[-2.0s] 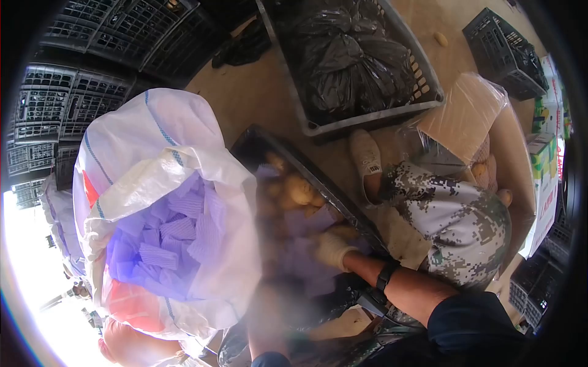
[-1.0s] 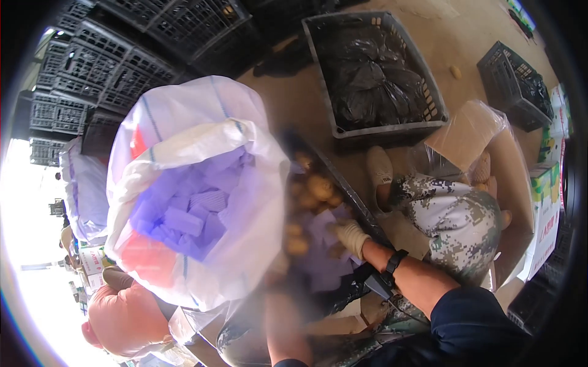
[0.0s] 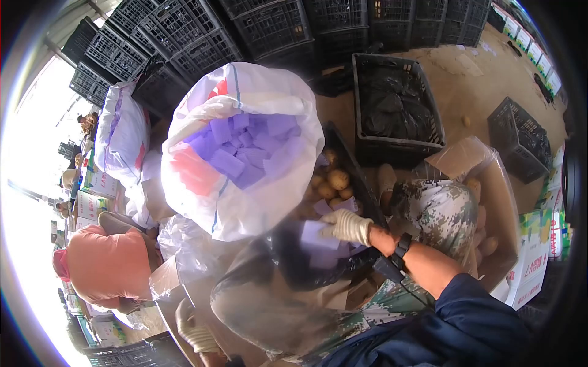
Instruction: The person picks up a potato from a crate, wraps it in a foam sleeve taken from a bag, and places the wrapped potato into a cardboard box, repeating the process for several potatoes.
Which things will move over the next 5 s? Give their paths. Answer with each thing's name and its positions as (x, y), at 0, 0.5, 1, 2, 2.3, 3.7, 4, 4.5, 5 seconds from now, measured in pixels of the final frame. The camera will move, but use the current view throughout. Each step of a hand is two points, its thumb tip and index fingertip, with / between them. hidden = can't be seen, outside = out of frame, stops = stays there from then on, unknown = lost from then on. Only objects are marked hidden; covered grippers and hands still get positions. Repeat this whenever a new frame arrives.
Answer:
large yellow potato: (338, 180) (338, 180) (336, 177) (329, 233) (329, 264) (336, 243) (438, 214) hidden hidden
purple foam net sleeve: (319, 235) (313, 248) (318, 262) (311, 263) hidden (344, 273) (462, 237) hidden hidden
left hand: (199, 309)/(187, 297) (302, 252)/(295, 244) (308, 264)/(311, 258) (303, 249)/(312, 247) (307, 279)/(335, 265) (364, 282)/(312, 251) (392, 272)/(390, 228) (315, 247)/(300, 222) (305, 238)/(297, 229)
right hand: (320, 233)/(317, 227) (307, 245)/(309, 245) (326, 195)/(327, 183) (340, 242)/(320, 219) (339, 284)/(312, 256) (369, 263)/(364, 232) (481, 230)/(458, 202) (471, 265)/(473, 251) (483, 198)/(482, 185)

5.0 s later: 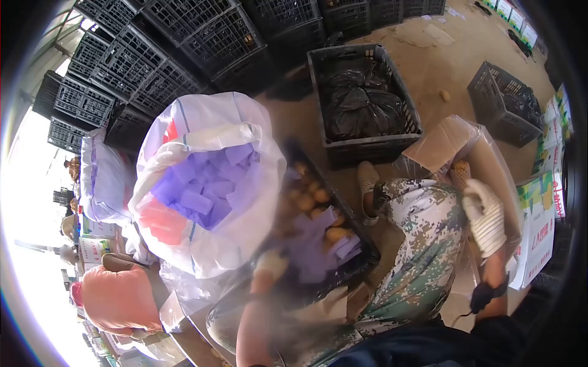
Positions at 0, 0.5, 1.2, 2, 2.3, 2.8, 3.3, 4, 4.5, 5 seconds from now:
oval yellow potato: hidden hidden hidden (282, 276) (320, 313) (317, 306) (325, 292) (407, 245) hidden hidden
purple foam net sleeve: hidden hidden hidden (315, 249) (327, 289) (345, 287) (334, 268) (399, 242) hidden hidden
left hand: (287, 259)/(280, 249) (293, 230)/(287, 222) (317, 188)/(309, 179) (288, 289)/(288, 262) (333, 325)/(325, 297) (313, 322)/(328, 286) (342, 308)/(311, 272) (409, 285)/(426, 268) (288, 258)/(282, 241) (302, 225)/(299, 220)
right hand: (470, 198)/(468, 184) (323, 241)/(321, 238) (322, 265)/(322, 263) (316, 250)/(313, 237) (317, 290)/(325, 284) (334, 291)/(321, 281) (346, 266)/(344, 261) (417, 242)/(400, 222) (487, 237)/(492, 223) (358, 217)/(351, 210)

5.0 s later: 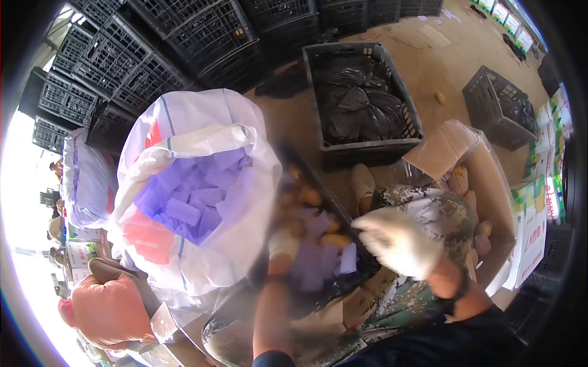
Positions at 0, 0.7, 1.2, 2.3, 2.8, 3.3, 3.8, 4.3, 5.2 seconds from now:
small yellow potato: hidden hidden hidden (276, 259) outside hidden hidden hidden hidden
small yellow potato: hidden (331, 222) hidden (302, 278) outside hidden hidden hidden hidden
left hand: (298, 234)/(294, 228) (301, 226)/(296, 218) (313, 225)/(311, 216) (283, 269)/(282, 251) outside outside (292, 263)/(293, 256) (305, 240)/(296, 235) (296, 245)/(296, 242)
right hand: (369, 235)/(362, 228) (314, 265)/(315, 264) (326, 234)/(323, 224) (306, 287)/(298, 262) (298, 311)/(292, 297) (312, 218)/(309, 205) (316, 208)/(315, 202) (323, 236)/(322, 233) (317, 246)/(311, 243)

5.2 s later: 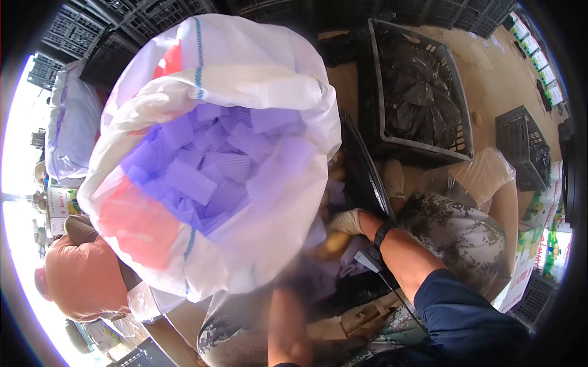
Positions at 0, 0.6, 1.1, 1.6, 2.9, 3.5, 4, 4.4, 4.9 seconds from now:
small yellow potato: hidden (285, 272) outside hidden hidden hidden hidden hidden hidden
small yellow potato: hidden (317, 264) outside hidden hidden hidden hidden hidden hidden
yellow potato: (336, 242) (362, 266) outside hidden hidden hidden hidden hidden hidden
yellow potato: hidden hidden hidden hidden (332, 225) (359, 279) outside hidden hidden
large blemished potato: hidden hidden hidden hidden hidden (339, 309) (319, 350) outside outside
left hand: (314, 235)/(313, 231) (304, 272)/(287, 261) outside outside/(173, 363) (330, 254)/(326, 246) (318, 328)/(348, 292) (315, 362)/(320, 326) outside/(285, 349) outside/(274, 362)
right hand: (336, 240)/(329, 235) (369, 238)/(333, 258) outside (338, 244)/(333, 230) (338, 217)/(329, 216) (376, 252)/(339, 247) outside outside/(309, 342) outside/(298, 347)

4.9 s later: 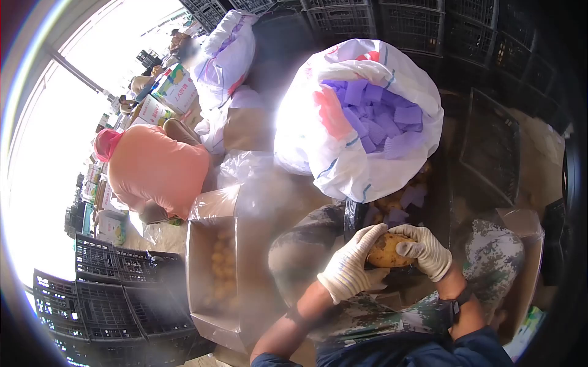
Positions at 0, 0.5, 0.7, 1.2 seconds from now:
large blemished potato: (390, 250) (379, 206) (382, 214) (404, 244)
left hand: (381, 269)/(380, 223) (373, 218)/(373, 194) (371, 215)/(377, 201) (405, 257)/(416, 238)
right hand: (401, 243)/(388, 235) (423, 239)/(420, 234) (419, 240)/(418, 237) (417, 234)/(418, 226)

